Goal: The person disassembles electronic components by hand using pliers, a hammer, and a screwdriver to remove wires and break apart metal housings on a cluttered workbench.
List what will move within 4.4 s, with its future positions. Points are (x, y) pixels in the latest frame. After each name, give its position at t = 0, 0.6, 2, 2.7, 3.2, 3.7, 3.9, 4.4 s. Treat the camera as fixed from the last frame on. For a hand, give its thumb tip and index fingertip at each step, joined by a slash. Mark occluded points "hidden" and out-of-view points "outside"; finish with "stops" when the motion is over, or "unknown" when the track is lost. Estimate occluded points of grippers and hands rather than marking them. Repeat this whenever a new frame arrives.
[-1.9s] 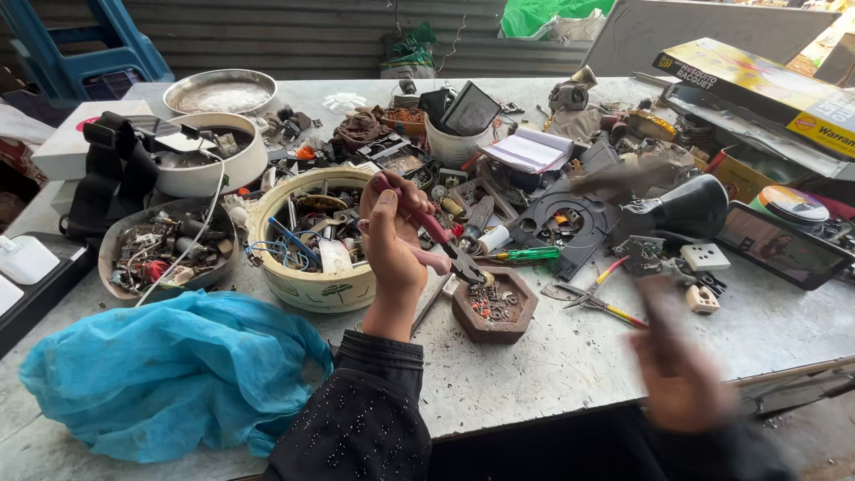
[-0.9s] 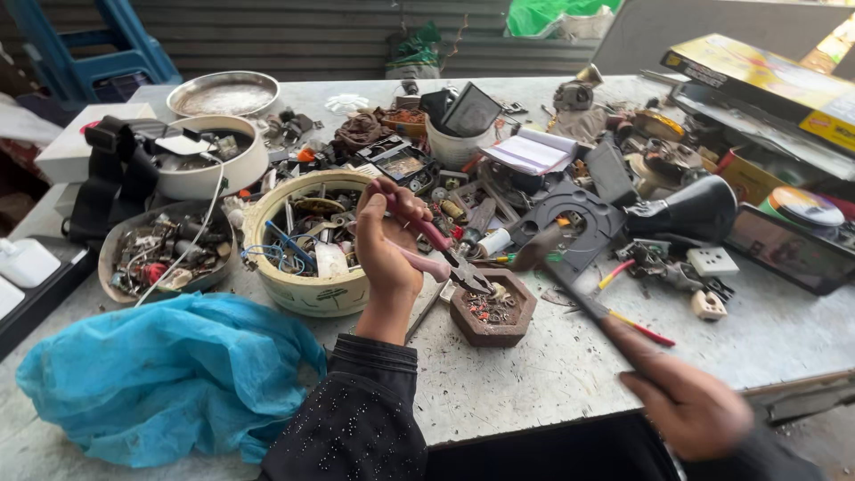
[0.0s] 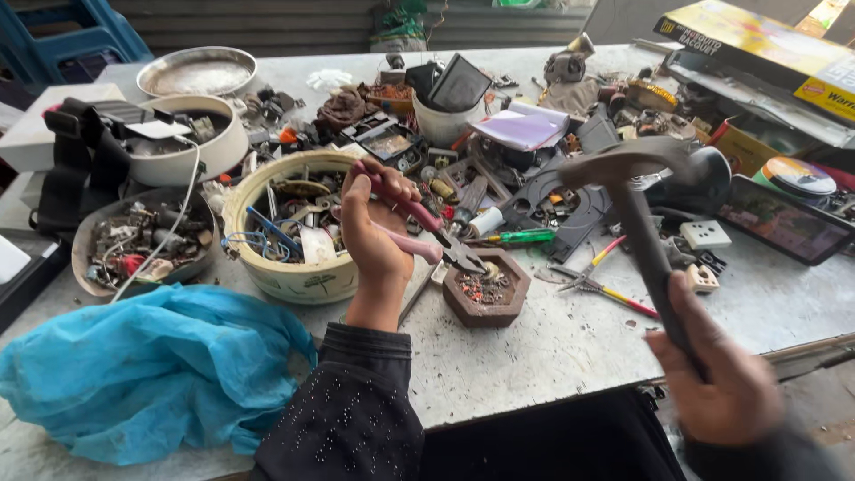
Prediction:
claw hammer with dark handle: (649, 257) (575, 255) (504, 239) stops
left hand: (363, 180)/(376, 176) (353, 173)/(367, 171) (358, 181)/(368, 180) (376, 164)/(378, 145) (364, 176)/(367, 154) (359, 178)/(363, 153) (358, 179)/(361, 155) (364, 175)/(378, 154)
right hand: (637, 352)/(646, 300) (603, 324)/(605, 273) (496, 272)/(489, 259) stops

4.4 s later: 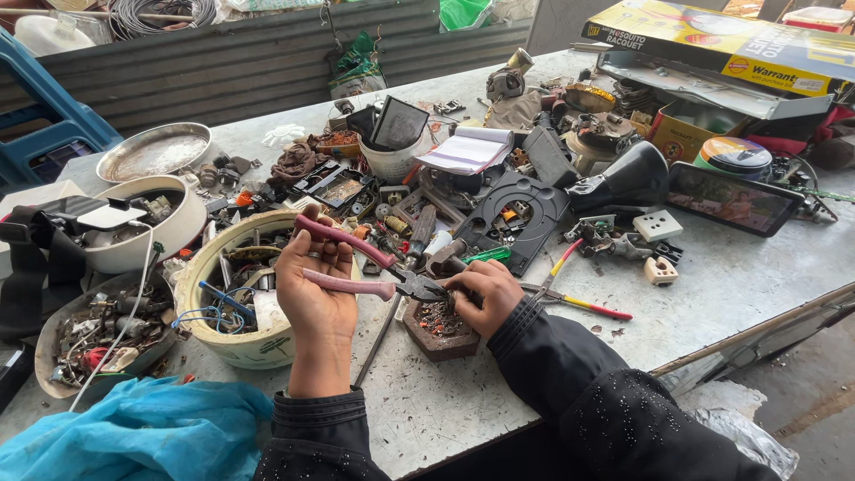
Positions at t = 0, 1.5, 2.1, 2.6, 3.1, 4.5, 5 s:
pliers with red and pink handles: (386, 274) (394, 291) (399, 288) (397, 290) (394, 287) stops
left hand: (297, 233)/(310, 209) (320, 263)/(365, 251) (320, 261)/(364, 252) (329, 271)/(373, 259) (323, 267)/(365, 247) (262, 239)/(311, 208) (281, 252)/(333, 222)
right hand: (458, 295)/(448, 284) (469, 291)/(452, 286) (470, 302)/(447, 291) (467, 295)/(444, 281) (452, 315)/(446, 286) stops

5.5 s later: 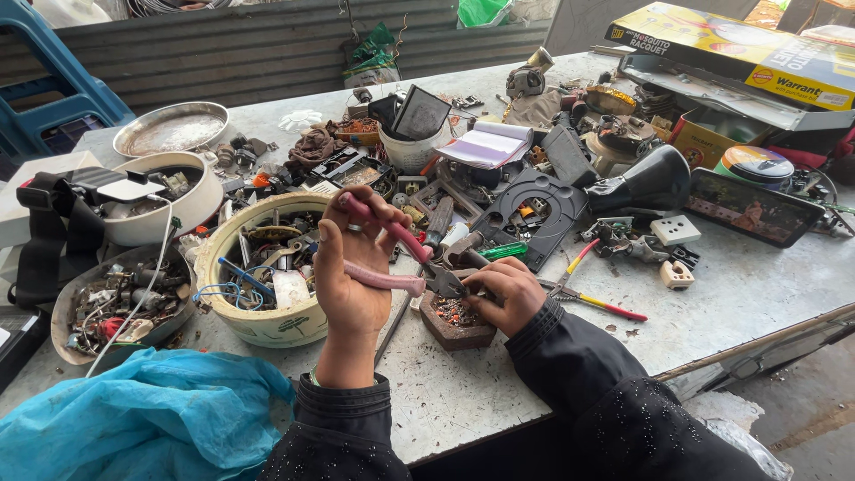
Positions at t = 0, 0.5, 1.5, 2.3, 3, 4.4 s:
claw hammer with dark handle: (477, 261) (477, 261) (477, 261) (477, 261) (477, 261) (562, 325)
left hand: (318, 227)/(365, 201) (356, 230)/(354, 175) (366, 245)/(374, 188) (393, 241)/(384, 187) (368, 228)/(365, 190) (338, 227)/(345, 213)
right hand: (470, 302)/(468, 282) (470, 301)/(469, 282) (468, 303)/(469, 282) (468, 302)/(470, 282) (467, 303)/(469, 284) (606, 389)/(604, 333)

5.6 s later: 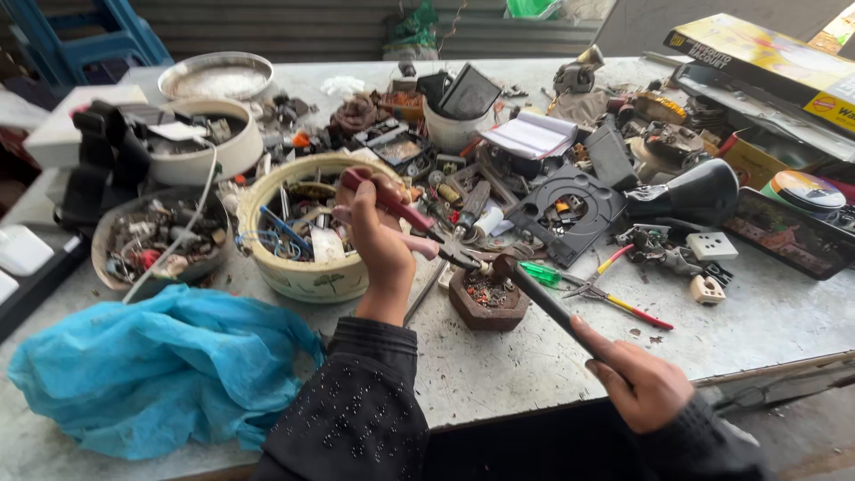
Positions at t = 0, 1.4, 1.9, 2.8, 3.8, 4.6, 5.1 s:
pliers with red and pink handles: (433, 240) (435, 249) (437, 243) (390, 227) (429, 220) (434, 236) (434, 234)
claw hammer with dark handle: (554, 310) (573, 325) (648, 291) (535, 256) hidden (604, 289) (604, 289)
small cream and metal component: (485, 269) (497, 286) (497, 280) (480, 246) (502, 230) (495, 253) (497, 251)
left hand: (366, 191)/(371, 181) (372, 191)/(382, 184) (370, 189)/(382, 182) (271, 201)/(319, 184) (340, 186)/(357, 171) (342, 188)/(360, 165) (346, 186)/(361, 158)
right hand: (603, 369)/(594, 323) (623, 392)/(619, 342) (651, 369)/(657, 323) (564, 290)/(546, 258) (512, 232)/(501, 218) (498, 262)/(487, 244) (498, 262)/(490, 241)

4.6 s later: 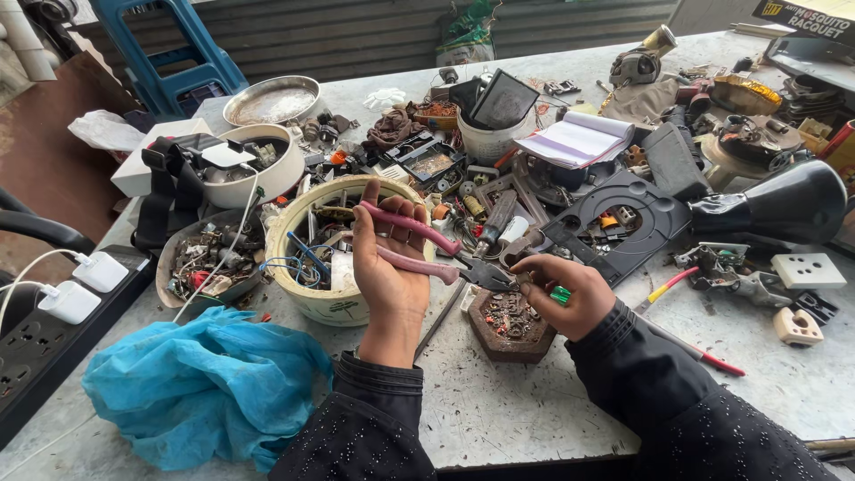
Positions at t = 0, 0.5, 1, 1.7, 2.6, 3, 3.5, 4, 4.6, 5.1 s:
pliers with red and pink handles: (450, 261) (447, 261) (453, 261) (477, 263) (474, 320) (468, 298) (473, 315) (473, 319) (457, 291) (453, 285)
small cream and metal component: (521, 281) (521, 281) (519, 281) (535, 283) (536, 299) (526, 267) (532, 290) (536, 297) (505, 243) (493, 229)
green-handled screwdriver: (560, 294) (560, 294) (560, 294) (560, 294) (560, 294) (560, 294) (563, 294) (569, 279) (571, 309) (571, 309)
left hand: (351, 212)/(373, 186) (350, 213)/(372, 179) (357, 217)/(370, 177) (375, 205)/(396, 212) (468, 352)/(454, 310) (457, 325)/(450, 298) (457, 333)/(453, 307) (462, 341)/(455, 316) (450, 321)/(442, 293) (449, 320)/(442, 285)
right hand: (528, 289)/(516, 267) (527, 289)/(520, 264) (525, 290)/(513, 268) (519, 303)/(516, 266) (533, 327)/(521, 285) (602, 237)/(601, 221) (577, 292)/(567, 279) (582, 287)/(585, 273) (573, 291)/(571, 275) (527, 366)/(519, 292)

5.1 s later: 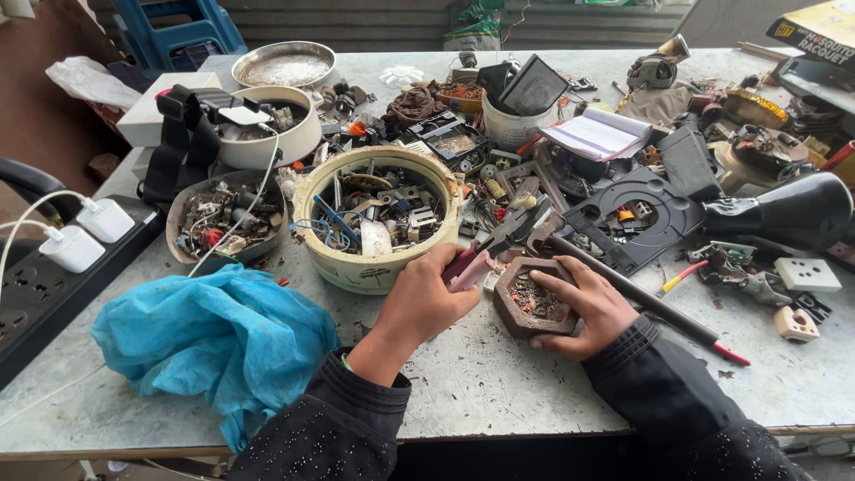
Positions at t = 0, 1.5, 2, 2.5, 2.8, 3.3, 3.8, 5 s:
pliers with red and pink handles: (481, 255) (485, 243) (489, 258) (459, 228) (437, 224) (403, 200) (451, 233) (484, 273)
small cream and metal component: (526, 203) (519, 180) (538, 209) (490, 174) hidden hidden hidden (553, 255)
rusty hexagonal block holding metal bits: (537, 299) (505, 302) stops
left hand: (476, 288)/(468, 255) (482, 277)/(477, 250) (483, 290)/(475, 257) (456, 264)/(447, 241) (445, 260)/(444, 237) (427, 236)/(423, 222) (461, 270)/(457, 247) (492, 284)/(469, 265)
right hand: (539, 341)/(537, 270) (581, 329)/(589, 306) (587, 322)/(580, 302) (551, 258)/(537, 244) (473, 251)/(473, 245) (461, 235)/(449, 223) (438, 225)/(440, 218) (534, 195)/(519, 177)

